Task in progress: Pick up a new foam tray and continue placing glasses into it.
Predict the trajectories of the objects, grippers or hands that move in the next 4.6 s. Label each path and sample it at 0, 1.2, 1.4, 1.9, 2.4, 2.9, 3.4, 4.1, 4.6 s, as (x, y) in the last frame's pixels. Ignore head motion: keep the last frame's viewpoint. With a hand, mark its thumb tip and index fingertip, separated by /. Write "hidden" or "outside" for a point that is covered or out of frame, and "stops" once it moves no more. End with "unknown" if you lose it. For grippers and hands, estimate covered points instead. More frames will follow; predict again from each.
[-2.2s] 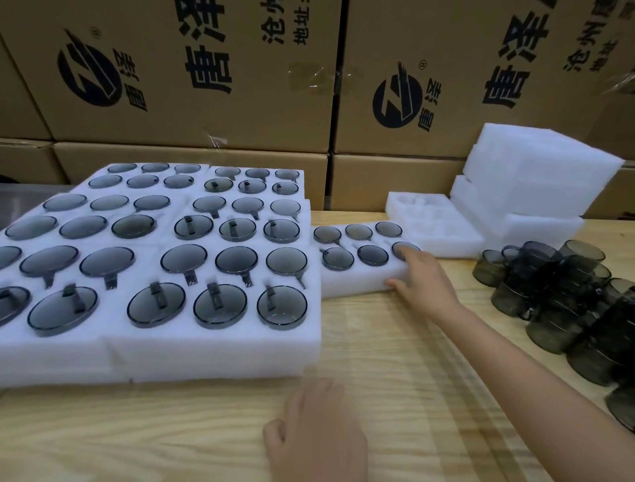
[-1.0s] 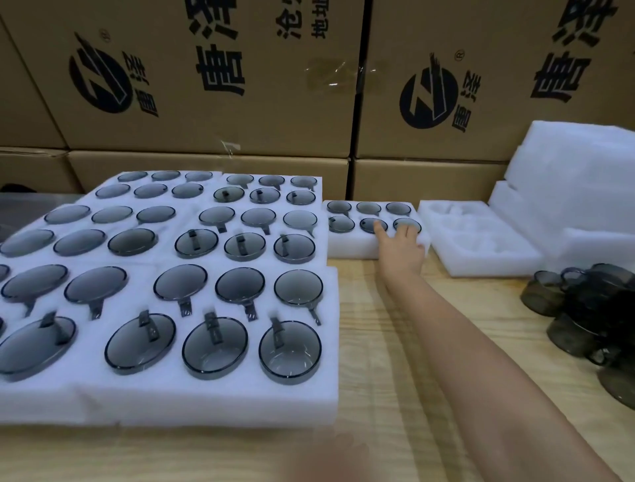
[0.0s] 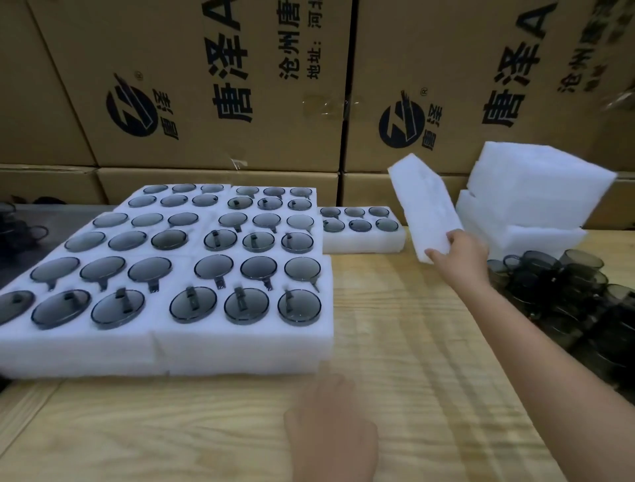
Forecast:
white six-hole foam tray: (427, 207) outside outside outside outside outside (454, 481) (453, 479) outside
smoky glass cup: hidden hidden outside (562, 408) (390, 378) (373, 404) (374, 408) (376, 414) (376, 414)
smoky glass cup: hidden outside outside outside outside outside outside outside (633, 338)
left hand: (374, 430)/(369, 399) (337, 434)/(327, 374) (342, 434)/(334, 381) (359, 442)/(340, 378) (351, 427)/(345, 378) (344, 429)/(348, 382) (389, 395)/(383, 350) (366, 424)/(355, 368) (360, 419)/(356, 370)
right hand: (430, 246)/(446, 238) (618, 434)/outside (613, 425)/outside (545, 408)/(557, 416) (385, 395)/(392, 342) (360, 425)/(366, 370) (360, 397)/(352, 343) (472, 316)/(475, 285) (608, 339)/(628, 341)

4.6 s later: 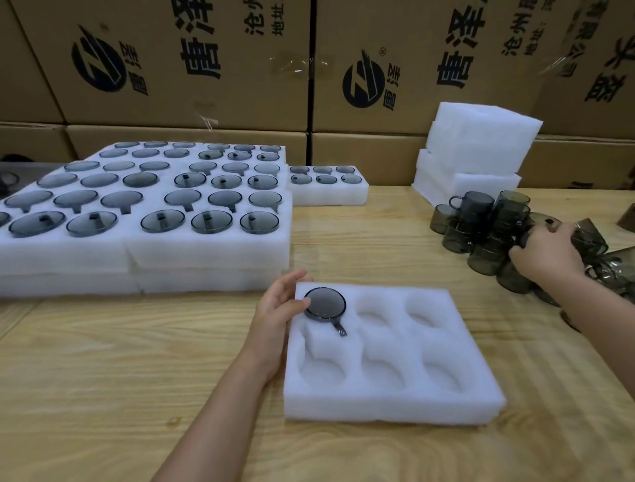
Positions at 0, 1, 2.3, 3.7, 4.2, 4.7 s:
smoky glass cup: (536, 241) (359, 272) (382, 306) (383, 313) stops
smoky glass cup: (486, 257) (486, 257) (486, 257) (486, 257) (482, 259) (465, 288)
left hand: (309, 305)/(309, 274) (303, 268)/(318, 245) (354, 254)/(360, 268) (307, 299)/(305, 279) stops
right hand: (522, 250)/(537, 251) (369, 285)/(368, 283) (365, 258)/(363, 268) (374, 252)/(364, 248) (474, 262)/(482, 284) (457, 283)/(458, 276)

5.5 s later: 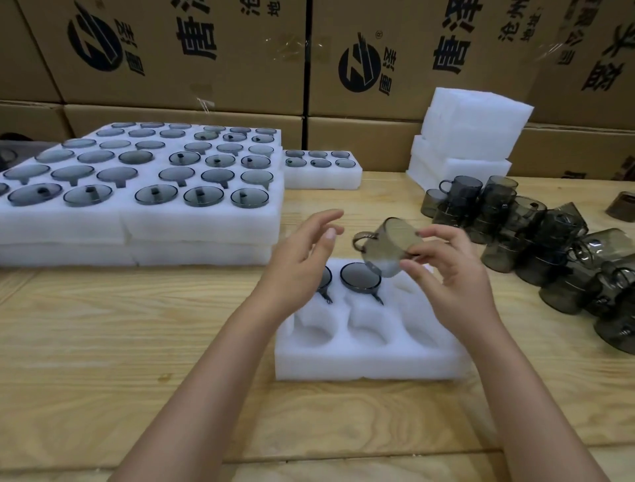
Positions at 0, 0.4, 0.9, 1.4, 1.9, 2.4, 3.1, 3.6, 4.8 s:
smoky glass cup: (390, 246) (387, 241) (390, 253) (412, 265) (412, 271) hidden hidden (397, 270) (397, 270)
smoky glass cup: (495, 201) (495, 201) (495, 201) (495, 201) (495, 201) (495, 201) (495, 201) (490, 200) (472, 196)
left hand: (335, 230)/(347, 212) (377, 243)/(381, 222) (395, 267)/(386, 230) (369, 271)/(384, 245) (395, 285)/(411, 251) (430, 253)/(415, 229) (296, 262)/(298, 245) (298, 270)/(299, 251) (298, 270)/(303, 253)
right hand: (399, 263)/(403, 256) (408, 254)/(404, 231) (388, 259)/(400, 226) (422, 256)/(421, 235) (414, 270)/(412, 246) (395, 278)/(395, 256) (378, 252)/(373, 255) (475, 213)/(485, 202) (487, 187)/(479, 178)

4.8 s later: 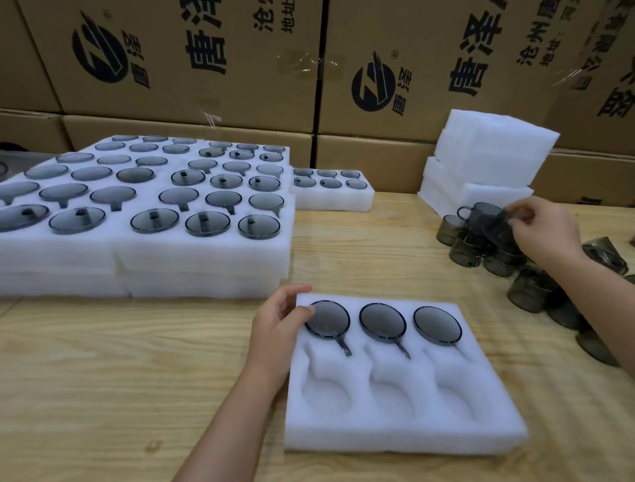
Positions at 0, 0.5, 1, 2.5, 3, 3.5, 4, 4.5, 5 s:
white six-hole foam tray: (395, 370) (395, 370) (399, 385) (399, 385) (388, 355) (379, 317) stops
smoky glass cup: (501, 229) (371, 300) (331, 338) (319, 444) (314, 366) (325, 326) stops
smoky glass cup: (530, 292) (530, 292) (530, 292) (530, 292) (530, 292) (530, 292) (525, 288) (516, 298) (489, 310)
left hand: (311, 311)/(316, 289) (307, 307)/(313, 287) (363, 339)/(333, 270) (325, 298)/(345, 277) (310, 291)/(321, 275) (304, 288)/(318, 276) (294, 287)/(319, 283) (297, 288)/(319, 284) (308, 294)/(316, 285)
right hand: (517, 219)/(507, 208) (390, 287)/(377, 282) (356, 318)/(336, 316) (305, 340)/(300, 310) (293, 321)/(286, 282) (398, 261)/(390, 252) (498, 304)/(529, 286) (497, 304)/(517, 291) (464, 306)/(483, 315)

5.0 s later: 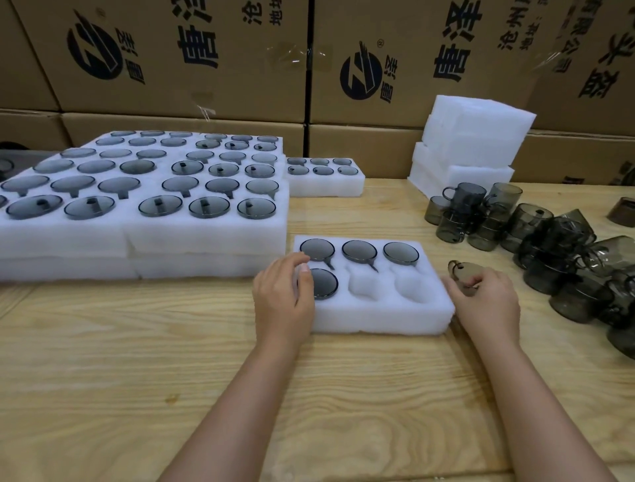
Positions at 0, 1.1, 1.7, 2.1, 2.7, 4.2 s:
smoky glass cup: (468, 278) (366, 273) (371, 281) (368, 282) stops
left hand: (303, 266)/(310, 259) (364, 299)/(342, 271) (374, 215)/(371, 199) (375, 250)/(379, 250) (378, 286)/(365, 262) (382, 280)/(389, 254)
right hand: (447, 276)/(464, 283) (346, 281)/(359, 241) (352, 236)/(353, 217) (332, 285)/(330, 238) (521, 257)/(536, 233) (406, 260)/(417, 258)

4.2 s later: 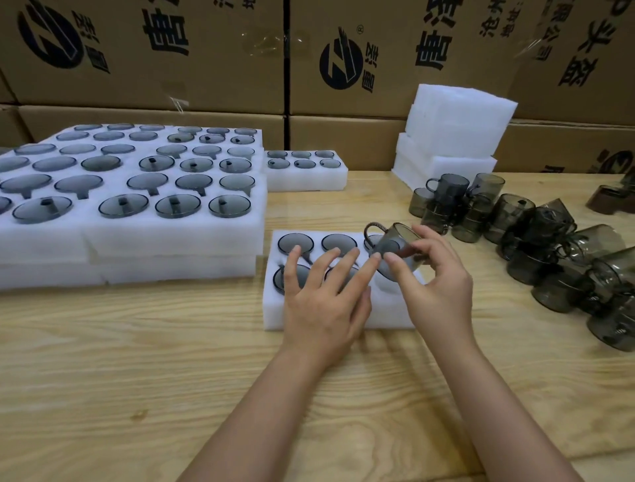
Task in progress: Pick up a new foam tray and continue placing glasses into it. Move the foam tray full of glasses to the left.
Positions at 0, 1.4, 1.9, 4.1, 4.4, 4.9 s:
white six-hole foam tray: (345, 279) (344, 279) (344, 278) (305, 146) stops
white six-hole foam tray: (463, 105) (463, 105) (463, 105) (463, 105) (458, 86) (407, 195)
smoky glass cup: (396, 251) hidden (331, 139) stops
left hand: (363, 278)/(370, 250) (431, 260)/(427, 240) (267, 268)/(275, 304) (300, 267)/(293, 246) (319, 268)/(322, 285) (281, 262)/(294, 259)
right hand: (387, 256)/(399, 255) (407, 266)/(411, 256) (416, 265)/(402, 287) (432, 105)/(465, 89) (437, 103)/(458, 92) (458, 260)/(459, 245)

